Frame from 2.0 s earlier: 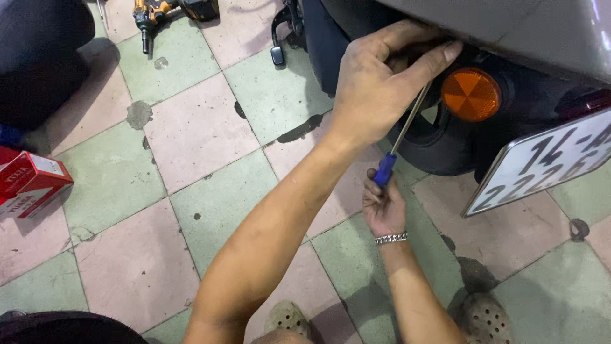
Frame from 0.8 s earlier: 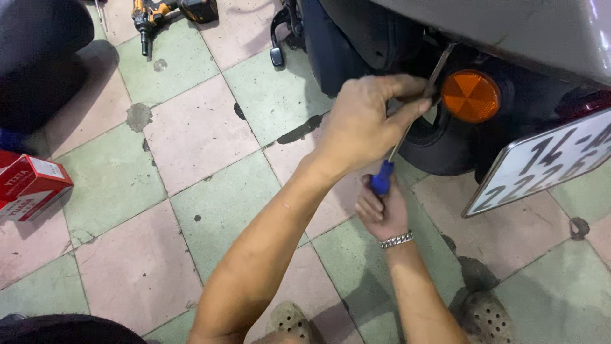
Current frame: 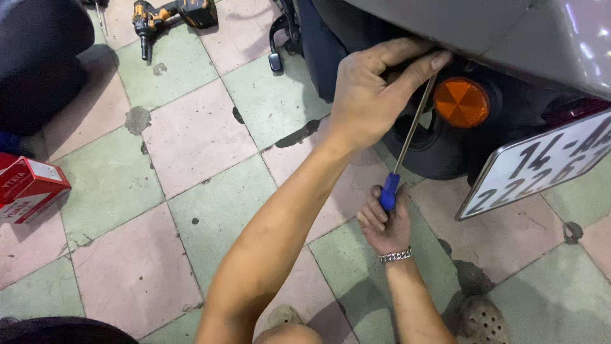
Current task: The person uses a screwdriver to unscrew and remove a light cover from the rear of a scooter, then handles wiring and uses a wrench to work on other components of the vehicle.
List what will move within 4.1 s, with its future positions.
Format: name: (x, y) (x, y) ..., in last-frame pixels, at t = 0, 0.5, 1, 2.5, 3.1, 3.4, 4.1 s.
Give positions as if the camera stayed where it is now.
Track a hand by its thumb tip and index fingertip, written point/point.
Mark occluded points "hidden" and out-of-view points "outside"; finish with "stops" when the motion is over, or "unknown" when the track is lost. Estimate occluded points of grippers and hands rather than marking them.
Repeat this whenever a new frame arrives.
blue-handled screwdriver: (409, 140) (396, 144) (391, 141) (409, 140) (399, 136) (397, 139) (414, 138)
left hand: (437, 63)/(441, 48) (420, 55)/(422, 39) (421, 53)/(423, 49) (418, 61)/(419, 46) (421, 63)/(422, 50) (423, 66)/(423, 50) (430, 127)/(410, 115)
right hand: (406, 187)/(380, 198) (399, 198)/(376, 208) (401, 192)/(382, 207) (414, 201)/(391, 202) (385, 189)/(375, 179) (391, 184)/(379, 177) (413, 194)/(389, 187)

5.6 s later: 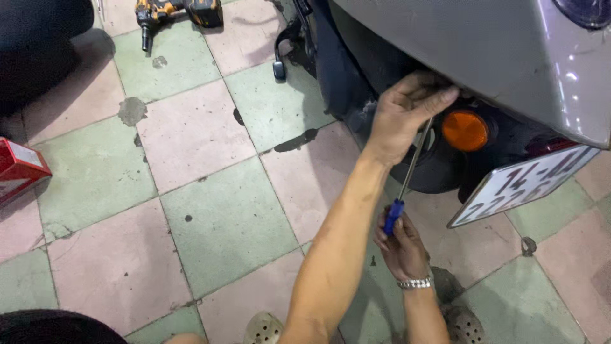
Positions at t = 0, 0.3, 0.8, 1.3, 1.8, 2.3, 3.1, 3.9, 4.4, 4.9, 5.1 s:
blue-handled screwdriver: (412, 168) (413, 179) (411, 189) (419, 179) (411, 175) (413, 173) (424, 164) stops
left hand: (447, 98)/(449, 87) (410, 87)/(424, 77) (417, 93)/(440, 89) (415, 92)/(435, 83) (441, 88)/(436, 70) (445, 85)/(433, 64) (446, 91)/(458, 92) (454, 89)/(463, 86) (448, 88)/(449, 84) (451, 85)/(454, 79) (444, 86)/(450, 81)
right hand: (400, 221)/(387, 210) (403, 230)/(389, 220) (402, 230)/(392, 222) (406, 231)/(392, 220) (400, 232)/(390, 222) (403, 232)/(393, 219) (409, 227)/(398, 213) stops

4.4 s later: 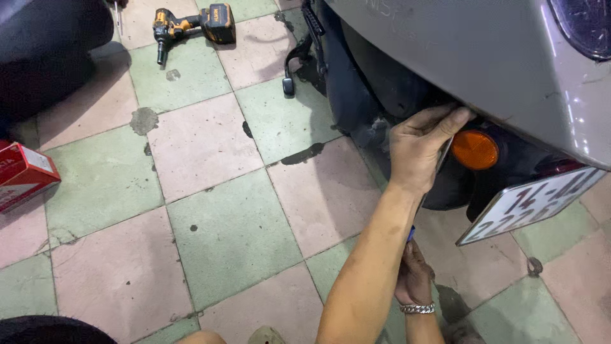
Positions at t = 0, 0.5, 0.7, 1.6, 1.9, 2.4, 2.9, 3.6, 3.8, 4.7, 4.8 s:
blue-handled screwdriver: (430, 184) (432, 187) (430, 185) (416, 187) (413, 192) (412, 196) (411, 191) (418, 192) stops
left hand: (461, 116)/(461, 112) (462, 114)/(466, 108) (456, 114)/(461, 109) (447, 118)/(447, 112) (437, 128)/(438, 120) (444, 140)/(445, 126) (449, 138)/(442, 125) (467, 143)/(466, 137) (473, 139)/(470, 136) (470, 134)/(468, 134) (470, 135)/(467, 133)
right hand: (408, 244)/(398, 229) (409, 244)/(397, 230) (409, 245)/(395, 229) (399, 247)/(388, 230) (397, 244)/(384, 232) (388, 248)/(378, 235) (389, 246)/(380, 232) (386, 234)/(376, 222) stops

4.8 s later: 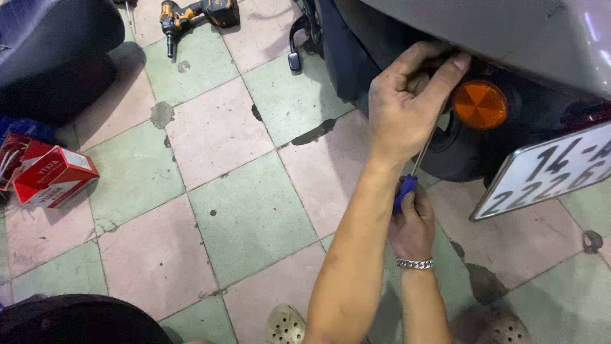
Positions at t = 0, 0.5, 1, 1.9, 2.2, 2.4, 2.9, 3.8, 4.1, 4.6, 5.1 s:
blue-handled screwdriver: (427, 145) (451, 142) (443, 136) (444, 140) (430, 141) (430, 127) (432, 122) (427, 122) (426, 119) (440, 114) hidden
left hand: (458, 63)/(458, 62) (473, 96)/(461, 83) (472, 124)/(454, 118) (469, 121)/(456, 108) (463, 115)/(454, 108) (460, 102)/(454, 96) (453, 98)/(445, 87) (450, 86)/(445, 81) (447, 80)/(439, 79) (451, 71)/(446, 63) (451, 58)/(448, 51)
right hand: (410, 193)/(400, 181) (439, 192)/(415, 190) (417, 200)/(404, 182) (418, 196)/(399, 194) (401, 198)/(379, 199) (398, 200)/(385, 205) (414, 191)/(397, 188) (414, 180)/(401, 205) (407, 184)/(388, 175) (412, 181)/(390, 175) (403, 187)/(389, 182)

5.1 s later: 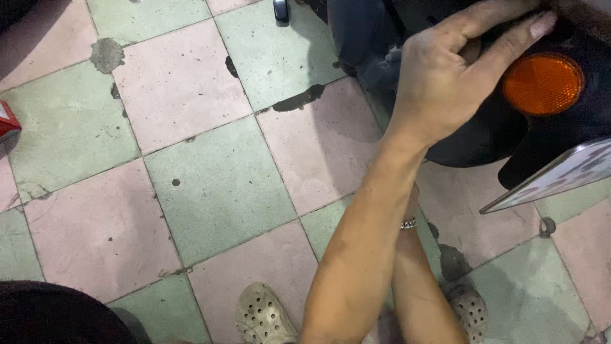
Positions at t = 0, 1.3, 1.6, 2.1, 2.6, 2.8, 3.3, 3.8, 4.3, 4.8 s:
blue-handled screwdriver: hidden outside outside outside outside (373, 97) (359, 201) (374, 256) (318, 253) (318, 253)
yellow-handled screwdriver: hidden hidden hidden outside outside outside outside (386, 140) outside outside
left hand: (549, 46)/(543, 37) (371, 24)/(367, 27) outside outside outside outside outside (402, 118)/(392, 110) (475, 19)/outside outside
right hand: (396, 180)/(379, 172) outside/(368, 18) outside outside (374, 39)/(378, 67) (360, 117)/(368, 140) (339, 235)/(354, 246) (361, 240)/(374, 232) (356, 215)/(373, 180) (411, 112)/(405, 117)

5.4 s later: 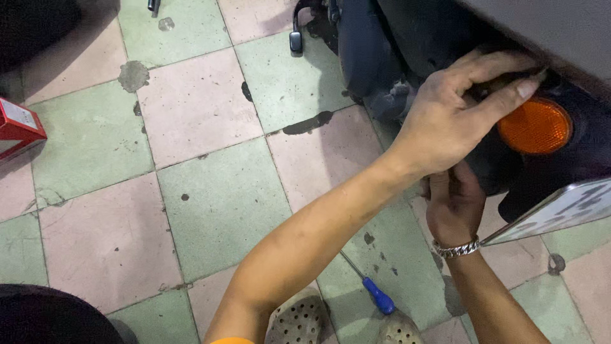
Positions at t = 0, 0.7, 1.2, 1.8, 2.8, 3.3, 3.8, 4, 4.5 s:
yellow-handled screwdriver: (477, 129) (467, 133) (466, 125) (462, 133) (446, 140) (465, 145) (505, 135) (504, 133) (447, 118)
left hand: (525, 93)/(528, 80) (526, 74)/(531, 63) (482, 70)/(499, 67) (508, 87)/(511, 77) (518, 85)/(519, 79) (529, 87)/(534, 74) (532, 99)/(528, 71) (525, 100)/(522, 76) (494, 82)/(502, 61)
right hand: (434, 164)/(432, 156) (438, 162)/(437, 155) (437, 157)/(436, 150) (436, 155)/(430, 148) (394, 172)/(387, 161) (417, 185)/(406, 183) (512, 158)/(467, 163) (496, 161)/(465, 166) (423, 132)/(414, 131)

